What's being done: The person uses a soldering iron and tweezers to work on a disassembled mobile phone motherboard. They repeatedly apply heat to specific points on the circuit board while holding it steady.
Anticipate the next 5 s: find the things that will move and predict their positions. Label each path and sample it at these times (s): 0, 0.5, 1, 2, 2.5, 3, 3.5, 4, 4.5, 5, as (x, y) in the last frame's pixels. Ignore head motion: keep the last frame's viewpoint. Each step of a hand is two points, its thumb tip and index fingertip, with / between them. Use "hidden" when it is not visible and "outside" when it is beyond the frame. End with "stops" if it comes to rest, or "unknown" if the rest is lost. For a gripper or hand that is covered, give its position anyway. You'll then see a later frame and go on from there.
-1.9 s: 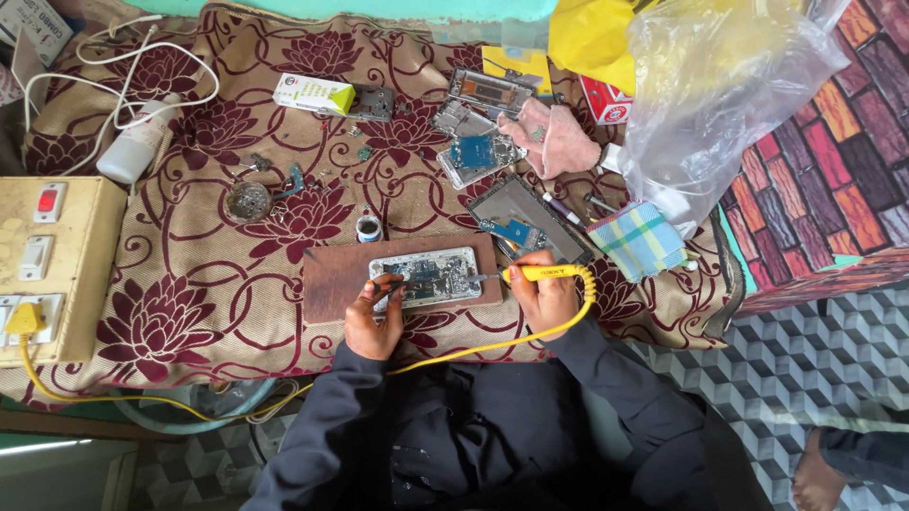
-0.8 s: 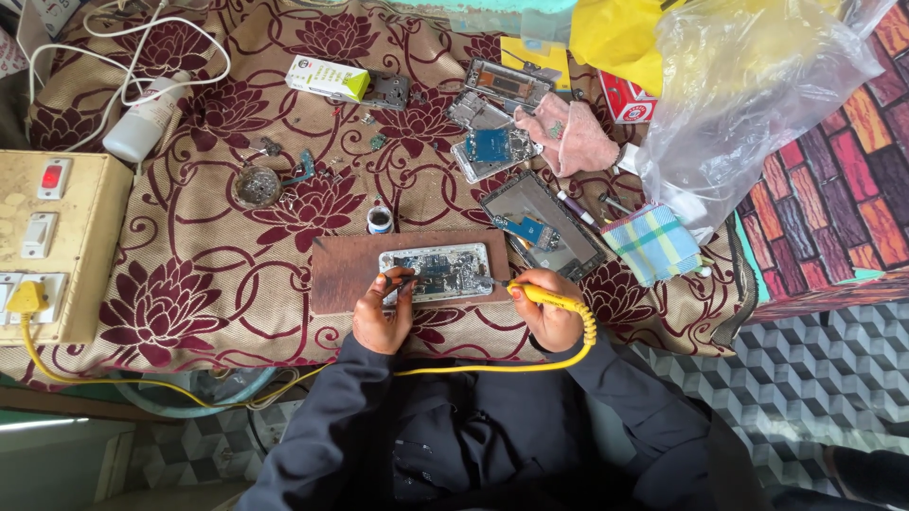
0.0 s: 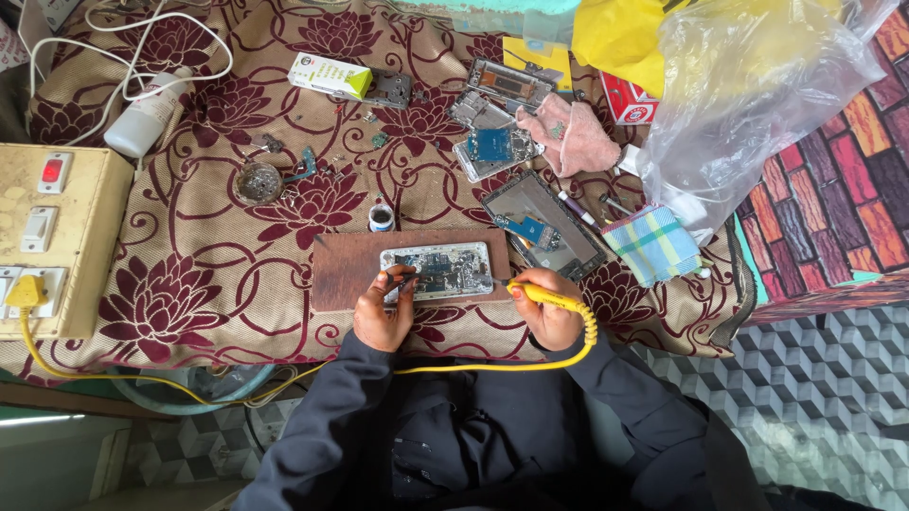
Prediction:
yellow soldering iron: (537, 294) (539, 295) (537, 294) (539, 292) (545, 285) (554, 268) (548, 281) stops
left hand: (408, 283)/(402, 272) (408, 283)/(393, 273) (410, 286)/(383, 272) (406, 277)/(404, 265) (403, 277)/(399, 269) (399, 273)/(394, 261) stops
right hand: (512, 290)/(521, 276) (512, 290)/(522, 278) (511, 289)/(522, 277) (515, 286)/(523, 276) (524, 280)/(531, 271) (536, 260)/(539, 258) (531, 274)/(534, 268) stops

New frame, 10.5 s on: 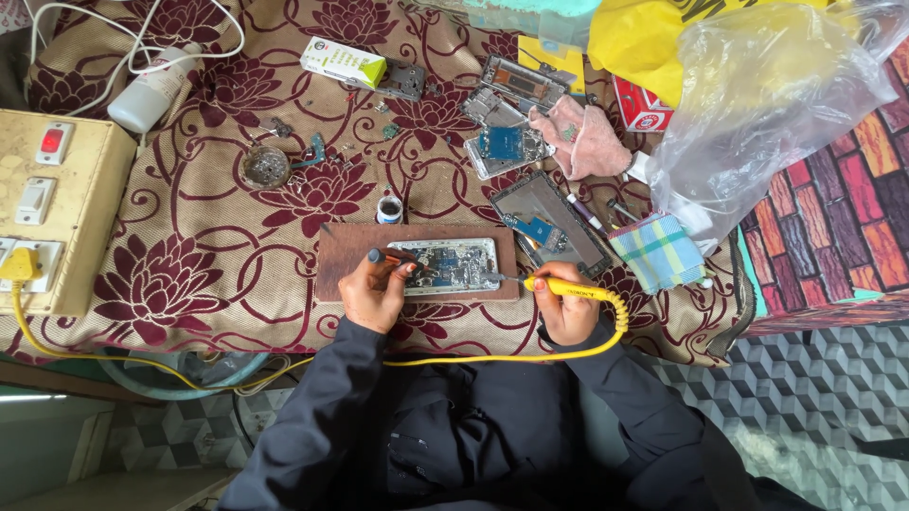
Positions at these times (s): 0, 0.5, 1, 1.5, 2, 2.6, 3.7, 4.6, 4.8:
yellow soldering iron: (554, 287) (550, 292) (543, 294) (550, 281) (554, 305) (542, 330) (535, 334) stops
right hand: (537, 279)/(541, 272) (530, 285)/(538, 275) (523, 287)/(534, 277) (536, 273)/(541, 267) (538, 297)/(545, 287) (520, 326)/(534, 310) (513, 333)/(527, 313) stops

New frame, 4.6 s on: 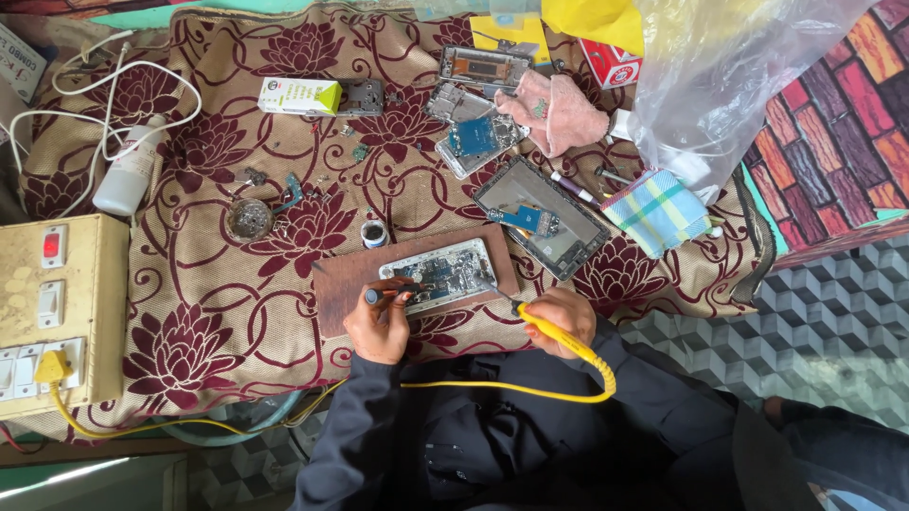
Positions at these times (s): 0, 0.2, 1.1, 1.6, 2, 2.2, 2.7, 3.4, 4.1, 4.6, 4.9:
yellow soldering iron: (544, 326) (543, 331) (543, 336) (540, 337) (541, 338) (542, 333) (542, 334) (540, 344) stops

